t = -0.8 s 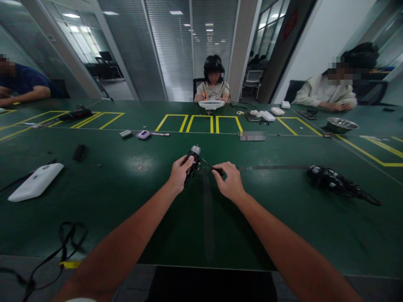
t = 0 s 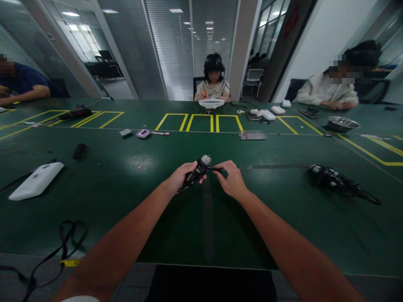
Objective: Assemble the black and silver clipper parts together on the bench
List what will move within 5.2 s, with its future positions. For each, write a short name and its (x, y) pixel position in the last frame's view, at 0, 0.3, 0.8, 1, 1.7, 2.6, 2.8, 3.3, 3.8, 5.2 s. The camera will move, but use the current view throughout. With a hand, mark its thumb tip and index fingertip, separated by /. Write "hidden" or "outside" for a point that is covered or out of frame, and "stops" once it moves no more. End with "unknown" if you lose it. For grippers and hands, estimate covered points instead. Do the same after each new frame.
black and silver clipper with bundled cord: (196, 172) (194, 168) (199, 179) (200, 184) (202, 179) (204, 174) stops
left hand: (198, 162)/(206, 171) (194, 157)/(202, 164) (200, 166)/(211, 178) (203, 175)/(210, 188) (208, 180)/(211, 175) (206, 177)/(209, 164) (205, 177)/(209, 164) (206, 180)/(209, 167) (210, 179)/(209, 169) (103, 170)/(104, 170)
right hand: (215, 172)/(213, 170) (217, 170)/(215, 168) (216, 172)/(213, 170) (215, 176)/(209, 172) (218, 179)/(206, 170) (212, 168)/(212, 163) (212, 171)/(210, 167) (211, 179)/(204, 165) (215, 177)/(210, 161) (225, 171)/(219, 165)

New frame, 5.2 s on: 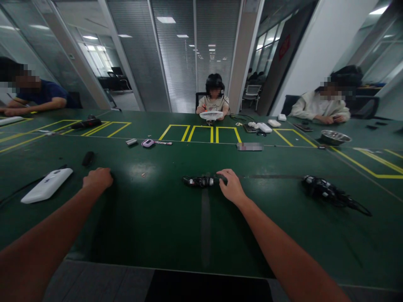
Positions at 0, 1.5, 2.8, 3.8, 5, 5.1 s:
left hand: (111, 177)/(110, 176) (207, 178)/(211, 175) (203, 179)/(206, 174) (202, 177)/(203, 177) stops
right hand: (222, 180)/(216, 174) (216, 178)/(215, 175) (216, 177)/(215, 178) (217, 181)/(216, 180) stops

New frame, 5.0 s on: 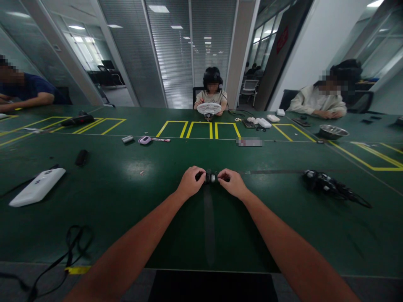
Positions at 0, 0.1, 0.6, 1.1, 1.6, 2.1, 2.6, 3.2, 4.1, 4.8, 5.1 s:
black and silver clipper with bundled cord: (208, 178) (208, 178) (208, 177) (208, 177) (208, 178) (207, 177) (207, 179) (201, 169) (218, 174) (221, 179) (233, 176)
left hand: (204, 174)/(206, 174) (204, 174)/(205, 174) (204, 174)/(205, 174) (204, 174)/(205, 174) (204, 174)/(206, 174) (206, 176)/(206, 172) (211, 187)/(212, 173) (207, 171)/(203, 165) (221, 184)/(220, 164) (225, 189)/(227, 166) (219, 182)/(221, 174)
right hand: (220, 180)/(218, 178) (220, 180)/(218, 179) (219, 180)/(218, 179) (218, 181)/(216, 179) (217, 180)/(216, 179) (217, 181)/(216, 179) (218, 179)/(216, 176) (218, 173)/(218, 167) (224, 166)/(225, 161) (227, 164)/(226, 160) (236, 161)/(235, 158)

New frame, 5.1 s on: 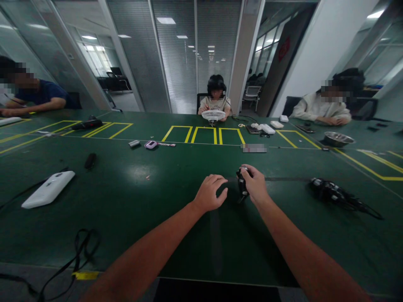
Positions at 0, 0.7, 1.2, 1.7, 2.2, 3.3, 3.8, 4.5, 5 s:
black and silver clipper with bundled cord: (242, 184) (307, 182) (308, 185) (310, 188) (312, 193) (312, 193) (312, 193) (312, 193) (306, 184)
left hand: (226, 189)/(229, 181) (219, 186)/(221, 186) (219, 186)/(221, 186) (218, 186)/(221, 185) (216, 187)/(220, 183) (217, 190)/(215, 192) (218, 187)/(214, 192) stops
right hand: (242, 168)/(241, 165) (298, 182)/(298, 181) (297, 177)/(303, 178) (295, 175)/(299, 175) (227, 184)/(224, 188) (239, 184)/(237, 189) (240, 184)/(237, 189) (290, 175)/(294, 168) (302, 181)/(311, 178)

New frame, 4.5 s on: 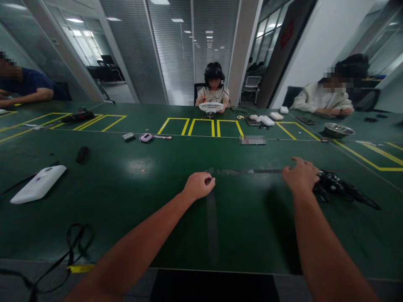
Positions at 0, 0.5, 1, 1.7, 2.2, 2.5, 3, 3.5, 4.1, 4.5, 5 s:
black and silver clipper with bundled cord: (319, 189) (306, 175) (306, 176) (253, 170) (223, 183) (226, 182) (225, 186) (227, 184) (223, 188) (222, 189) (233, 178)
left hand: (215, 179)/(211, 184) (214, 179)/(211, 184) (214, 178)/(210, 184) (214, 178)/(213, 180) (218, 184)/(219, 178) (221, 186)/(219, 181) (219, 179)/(214, 179) (224, 189)/(221, 188) (217, 175)/(211, 179) (216, 175)/(211, 180) (209, 167)/(213, 173)
right hand: (288, 166)/(294, 159) (301, 172)/(310, 170) (299, 176)/(307, 171) (252, 173)/(252, 163) (227, 188)/(222, 175) (227, 189)/(222, 175) (224, 195)/(218, 176) (226, 190)/(221, 173) (220, 196)/(215, 178) (220, 195)/(214, 183) (228, 182)/(228, 169)

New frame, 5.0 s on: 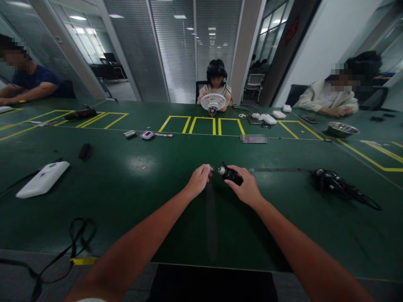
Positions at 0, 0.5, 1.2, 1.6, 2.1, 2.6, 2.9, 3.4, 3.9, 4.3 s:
black and silver clipper with bundled cord: (232, 175) (225, 175) (221, 174) (219, 175) (218, 177) (219, 180) (219, 178) (218, 179) (211, 178) (211, 178)
left hand: (209, 165)/(213, 171) (235, 188)/(229, 173) (229, 184)/(225, 170) (220, 182)/(221, 166) (214, 185)/(220, 172) (223, 190)/(222, 168) (225, 185)/(224, 168) (224, 186)/(225, 172) (216, 183)/(218, 174) (216, 183)/(217, 173)
right hand: (228, 180)/(228, 167) (226, 176)/(228, 164) (225, 179)/(226, 164) (227, 178)/(228, 166) (224, 181)/(224, 174) (224, 183)/(224, 176) (225, 185)/(222, 174) (225, 186)/(223, 180) (298, 169)/(302, 163) (298, 172)/(299, 169)

